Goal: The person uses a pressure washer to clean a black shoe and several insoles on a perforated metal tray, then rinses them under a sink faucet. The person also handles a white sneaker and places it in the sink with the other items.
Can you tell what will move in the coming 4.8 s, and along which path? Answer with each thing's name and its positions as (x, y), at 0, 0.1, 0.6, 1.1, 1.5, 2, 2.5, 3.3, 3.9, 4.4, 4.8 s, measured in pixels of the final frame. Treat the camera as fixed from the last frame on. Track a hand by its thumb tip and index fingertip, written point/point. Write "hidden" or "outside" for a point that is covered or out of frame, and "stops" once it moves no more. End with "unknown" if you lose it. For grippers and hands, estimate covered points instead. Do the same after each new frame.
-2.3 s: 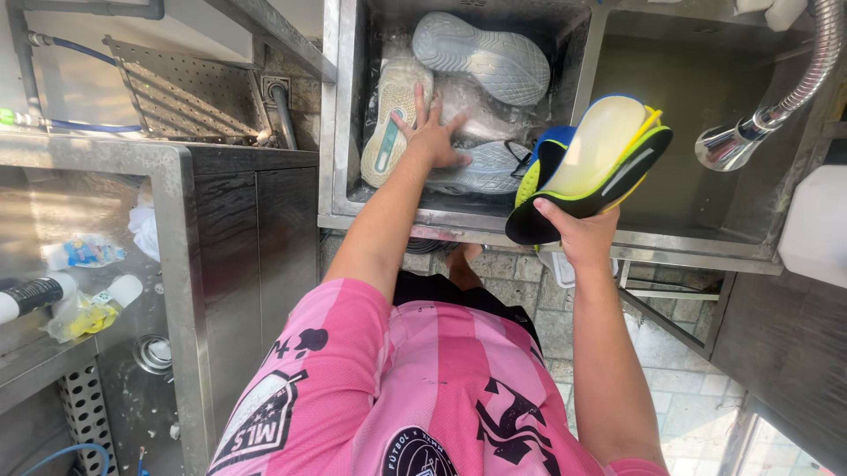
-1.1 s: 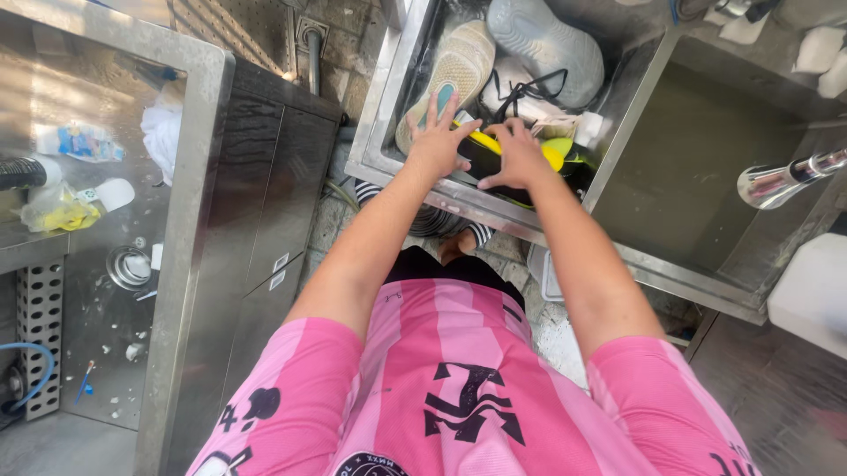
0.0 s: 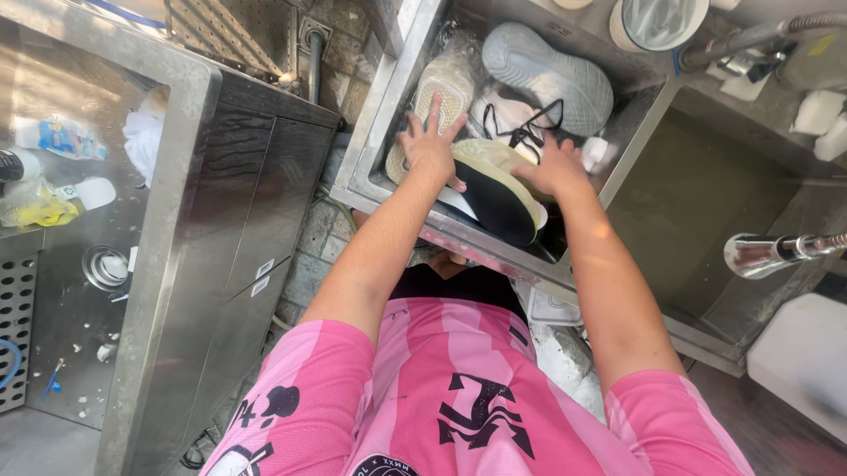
white sneaker with pale blue sole: (548, 77) (548, 77) (548, 77) (533, 83) (530, 74) (534, 90) (594, 85) (622, 110) (597, 119) (563, 98) (578, 105)
left hand: (459, 195)/(464, 115) (459, 194)/(468, 112) (460, 188)/(479, 123) (462, 190)/(476, 130) (463, 191)/(477, 132) (456, 178)/(456, 136) (377, 186)/(382, 168) (523, 68)/(528, 53) (528, 136)/(530, 98) (527, 171)/(524, 96) (522, 188)/(514, 105)
right hand: (510, 174)/(545, 133) (504, 162)/(542, 117) (507, 139)/(531, 134) (524, 119)/(547, 78) (518, 107)/(545, 71) (506, 116)/(556, 61) (551, 122)/(633, 103) (672, 116)/(660, 74) (587, 114)/(575, 77) (612, 157)/(594, 132) (573, 141)/(616, 122)

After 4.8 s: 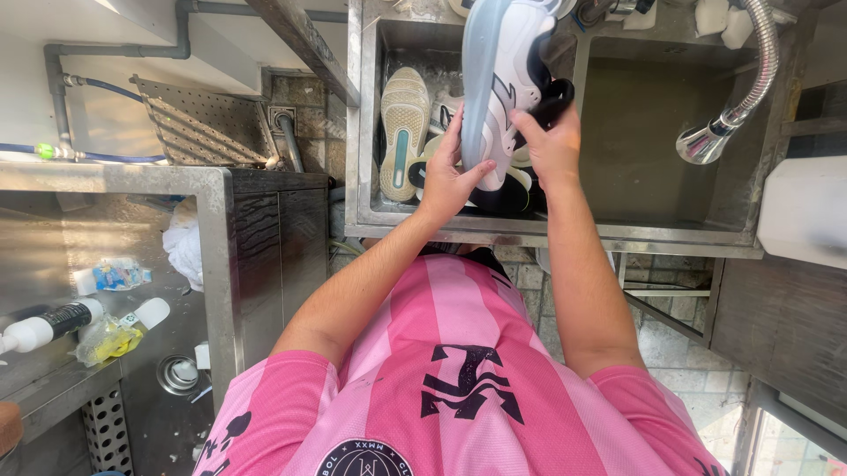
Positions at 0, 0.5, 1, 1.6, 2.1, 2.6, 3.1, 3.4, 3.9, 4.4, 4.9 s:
white sneaker with pale blue sole: (506, 86) (477, 89) (481, 94) (481, 106) (474, 123) (465, 132) (466, 147) (467, 136) (507, 140) (509, 135) (508, 133)
left hand: (492, 166)/(459, 106) (478, 155)/(449, 102) (475, 160)/(446, 110) (469, 166)/(443, 115) (449, 165)/(440, 120) (433, 162)/(439, 118) (429, 158)/(444, 142) (428, 153)/(451, 141) (451, 152)/(456, 115) (453, 143)/(458, 130) (456, 146)/(460, 132)
right hand: (516, 114)/(543, 86) (532, 95)/(528, 88) (503, 114)/(516, 95) (513, 105)/(528, 89) (494, 129)/(500, 106) (483, 138)/(489, 119) (498, 141)/(502, 124) (538, 117)/(515, 112) (518, 143)/(523, 118) (490, 167)/(544, 103) (488, 162)/(547, 103)

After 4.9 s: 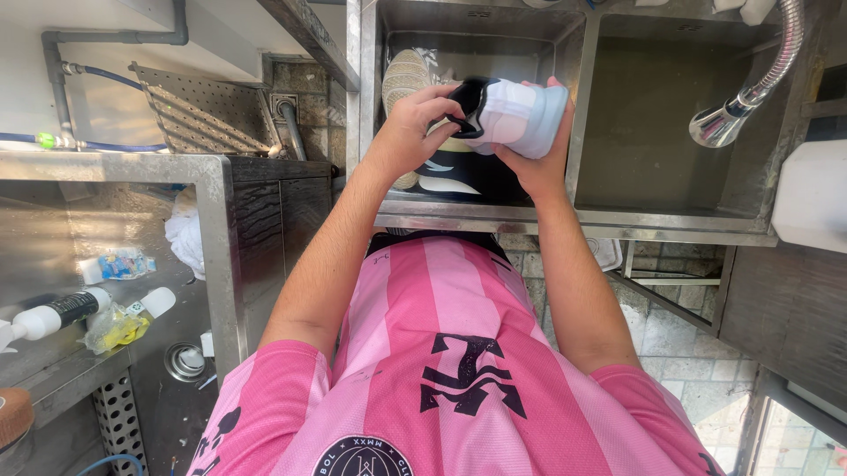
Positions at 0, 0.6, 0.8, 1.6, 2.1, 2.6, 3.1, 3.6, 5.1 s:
stack of insoles: (463, 172) (463, 172) (463, 172) (463, 172) (463, 172) (463, 172) (463, 172) (373, 188) (466, 158)
white sneaker with pale blue sole: (511, 114) (509, 109) (508, 107) (497, 100) (497, 101) (489, 58) (470, 71) (470, 71) (473, 64)
left hand: (457, 128)/(461, 114) (449, 140)/(436, 98) (439, 145)/(437, 118) (460, 173)/(453, 131) (463, 211)/(471, 198) (305, 259)/(303, 252) (84, 341)/(84, 334) unknown
right hand: (490, 145)/(551, 81) (518, 124)/(543, 100) (536, 122)/(542, 105) (504, 136)/(487, 121) (543, 100)/(489, 108) (524, 61)/(557, 36) (458, 98)/(495, 67) (452, 154)/(473, 126) (474, 123)/(484, 63)

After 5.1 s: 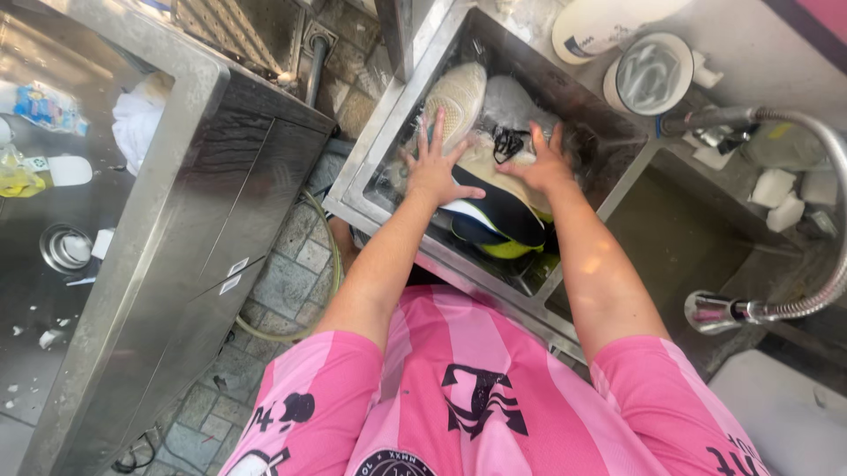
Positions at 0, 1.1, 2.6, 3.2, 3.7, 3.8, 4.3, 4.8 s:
round metal drain stopper: hidden hidden hidden hidden hidden hidden (541, 133) (531, 11)
left hand: (478, 200)/(471, 137) (445, 180)/(450, 159) (432, 188)/(426, 163) (428, 195)/(435, 172) (422, 206)/(435, 180) (419, 207)/(431, 180) (399, 203)/(411, 181) (330, 206)/(338, 190)
right hand: (497, 171)/(535, 120) (522, 178)/(523, 177) (499, 152)/(494, 137) (519, 155)/(521, 168) (516, 158)/(517, 165) (513, 150)/(517, 159) (537, 153)/(544, 140) (518, 39)/(545, 22)

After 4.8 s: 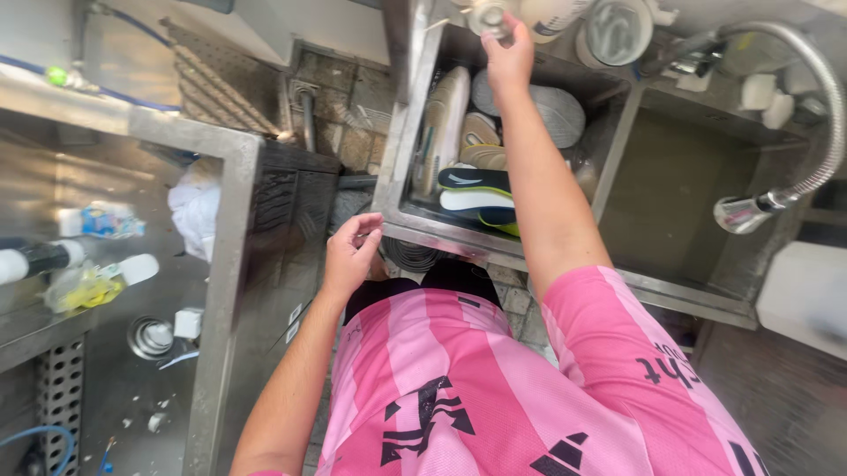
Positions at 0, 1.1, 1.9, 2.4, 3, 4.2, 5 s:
flexible chrome faucet: (740, 213) (740, 213) (740, 213) (590, 167) (582, 165) stops
left hand: (376, 233)/(378, 218) (451, 218)/(454, 206) (389, 220)/(392, 209) (418, 214)/(424, 209) (563, 150)/(563, 159) (568, 165)/(568, 134) (406, 186)/(415, 176)
right hand: (485, 44)/(504, 23) (582, 181)/(581, 165) (610, 110)/(600, 96) (619, 163)/(589, 150) (565, 170)/(554, 163) (567, 154)/(545, 132) (549, 153)/(553, 163)

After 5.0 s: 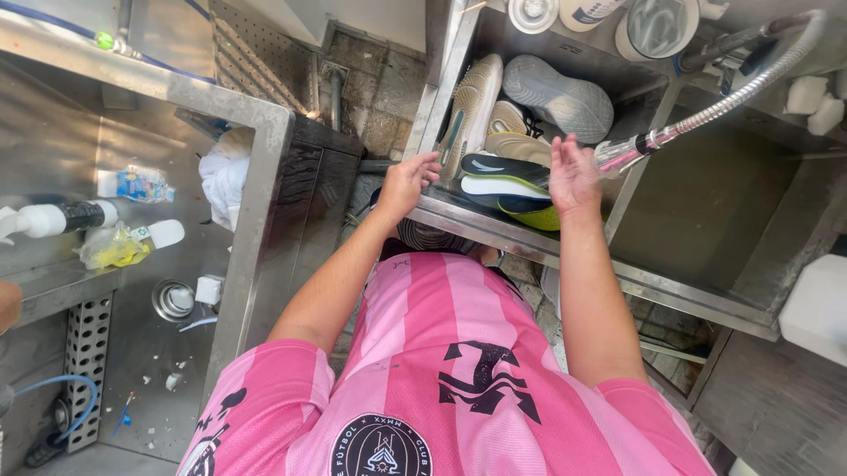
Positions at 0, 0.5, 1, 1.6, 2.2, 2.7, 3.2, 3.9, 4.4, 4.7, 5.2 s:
stack of insoles: (507, 182) (507, 182) (542, 182) (515, 132) (495, 125) stops
flexible chrome faucet: (614, 157) (611, 159) (620, 150) (607, 120) (605, 119) (597, 116) stops
left hand: (431, 165)/(441, 156) (461, 184)/(468, 165) (512, 210)/(527, 167) (489, 132)/(484, 121) (490, 180)/(507, 157) (468, 198)/(470, 185) (467, 192)/(465, 188) stops
right hand: (579, 144)/(583, 154) (616, 171)/(617, 155) (599, 164)/(633, 134) (575, 141)/(618, 104) (579, 141)/(623, 104) (552, 187)/(562, 174) (538, 162)/(550, 138) (531, 172)/(542, 145) (531, 172)/(542, 145) (530, 172)/(543, 144) (533, 177)/(553, 142)

